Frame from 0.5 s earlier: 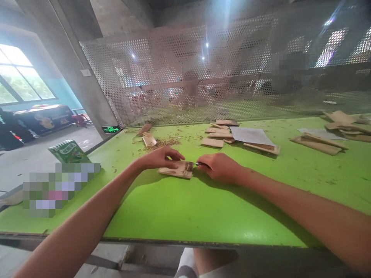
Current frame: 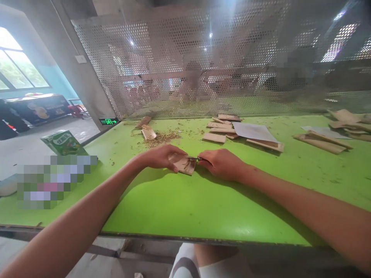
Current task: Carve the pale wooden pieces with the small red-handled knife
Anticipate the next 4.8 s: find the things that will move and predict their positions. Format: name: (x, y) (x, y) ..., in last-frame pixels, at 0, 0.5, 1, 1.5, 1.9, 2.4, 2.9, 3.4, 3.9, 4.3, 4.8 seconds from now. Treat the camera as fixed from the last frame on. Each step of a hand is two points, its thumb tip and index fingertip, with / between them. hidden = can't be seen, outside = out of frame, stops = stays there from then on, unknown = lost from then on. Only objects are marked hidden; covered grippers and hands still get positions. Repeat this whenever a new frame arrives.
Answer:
curved pale wooden piece: (183, 164) (183, 164) (184, 164) (186, 167) (187, 168) (186, 162) (182, 157) (178, 152) (187, 156) (181, 155) (182, 155)
small red-handled knife: (198, 159) (197, 160) (199, 162) (204, 164) (206, 165) (208, 156) (205, 158) (204, 157) (208, 150) (203, 160) (202, 159)
left hand: (179, 171)/(186, 157) (179, 170)/(186, 157) (180, 170)/(187, 157) (182, 173)/(188, 159) (184, 174)/(190, 160) (186, 169)/(187, 159) (179, 160)/(182, 147) (175, 138)/(174, 142) (180, 144)/(182, 147) (180, 142)/(178, 143) (185, 147)/(176, 148)
right hand: (199, 163)/(202, 163) (198, 165)/(203, 165) (200, 166)/(206, 170) (202, 169)/(210, 175) (204, 171)/(212, 178) (209, 159)/(208, 162) (207, 162)/(206, 162) (204, 162)/(206, 163) (206, 155)/(207, 158) (204, 164)/(209, 167) (203, 164)/(206, 166)

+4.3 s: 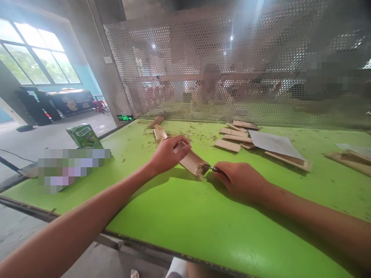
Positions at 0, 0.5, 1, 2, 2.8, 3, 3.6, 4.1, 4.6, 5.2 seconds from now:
small red-handled knife: (213, 168) (213, 168) (213, 170) (219, 176) (218, 168) (216, 170) (214, 173) (214, 170) (217, 173) (220, 175)
left hand: (191, 147)/(189, 147) (196, 153)/(187, 153) (194, 153)/(186, 153) (194, 155)/(186, 155) (195, 156)/(186, 155) (195, 155)/(187, 156) (196, 156)/(186, 156) (195, 155)/(186, 155) (195, 155)/(186, 155) (195, 156)/(189, 155)
right hand: (214, 173)/(219, 177) (213, 173)/(217, 176) (214, 174)/(220, 179) (218, 182)/(226, 190) (217, 172)/(222, 175) (215, 175)/(221, 178) (215, 177)/(220, 180) (214, 175)/(220, 180) (216, 178)/(223, 187) (217, 182)/(226, 190)

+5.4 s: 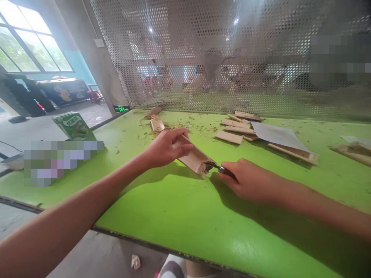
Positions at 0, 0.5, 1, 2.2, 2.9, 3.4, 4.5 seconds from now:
right hand: (218, 176)/(228, 185) (222, 176)/(235, 182) (218, 168)/(223, 172) (215, 171)/(226, 179) (221, 176)/(227, 184) (224, 180)/(229, 185) (222, 170)/(225, 178)

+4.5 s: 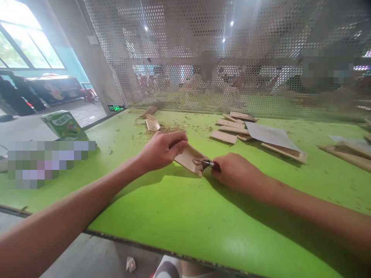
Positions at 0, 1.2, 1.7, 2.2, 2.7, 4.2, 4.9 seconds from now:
small red-handled knife: (211, 164) (216, 170) (220, 169) (214, 160) (211, 161) (214, 166) (217, 168)
right hand: (216, 169)/(219, 177) (219, 179)/(229, 187) (220, 178)/(232, 183) (210, 165)/(216, 169) (209, 165)/(216, 170) (210, 169)/(220, 179) (212, 173)/(223, 183)

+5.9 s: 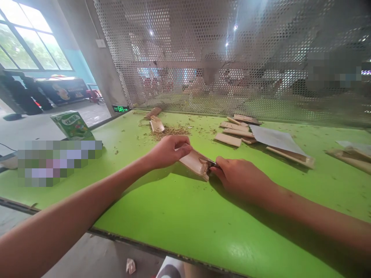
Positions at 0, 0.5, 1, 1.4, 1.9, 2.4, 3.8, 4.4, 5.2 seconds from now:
small red-handled knife: (215, 164) (217, 167) (220, 169) (221, 171) (218, 168) (216, 168) (224, 163) (220, 166) (216, 167)
left hand: (192, 149)/(187, 153) (191, 149)/(186, 153) (192, 149)/(186, 153) (192, 149)/(187, 154) (192, 151)/(185, 155) (192, 150)/(186, 154) (191, 151)/(188, 154) (194, 166)/(197, 160) (193, 175)/(200, 161)
right hand: (213, 168)/(220, 173) (214, 169)/(221, 178) (214, 174)/(226, 185) (216, 178)/(226, 187) (216, 171)/(223, 177) (214, 171)/(220, 178) (218, 169)/(231, 176) (215, 171)/(226, 175) (212, 170)/(222, 176)

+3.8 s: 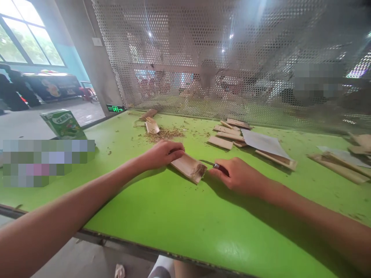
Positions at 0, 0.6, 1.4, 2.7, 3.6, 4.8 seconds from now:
small red-handled knife: (216, 165) (212, 168) (209, 168) (208, 171) (206, 175) (210, 173)
left hand: (185, 153)/(182, 156) (187, 168)/(190, 162) (186, 176)/(193, 163) (185, 176)/(193, 163) (185, 175)/(192, 163) (182, 174)/(187, 161)
right hand: (209, 171)/(222, 178) (207, 173)/(217, 177) (204, 172)/(214, 178) (203, 175)/(215, 187) (209, 179)/(212, 187) (204, 178)/(218, 188)

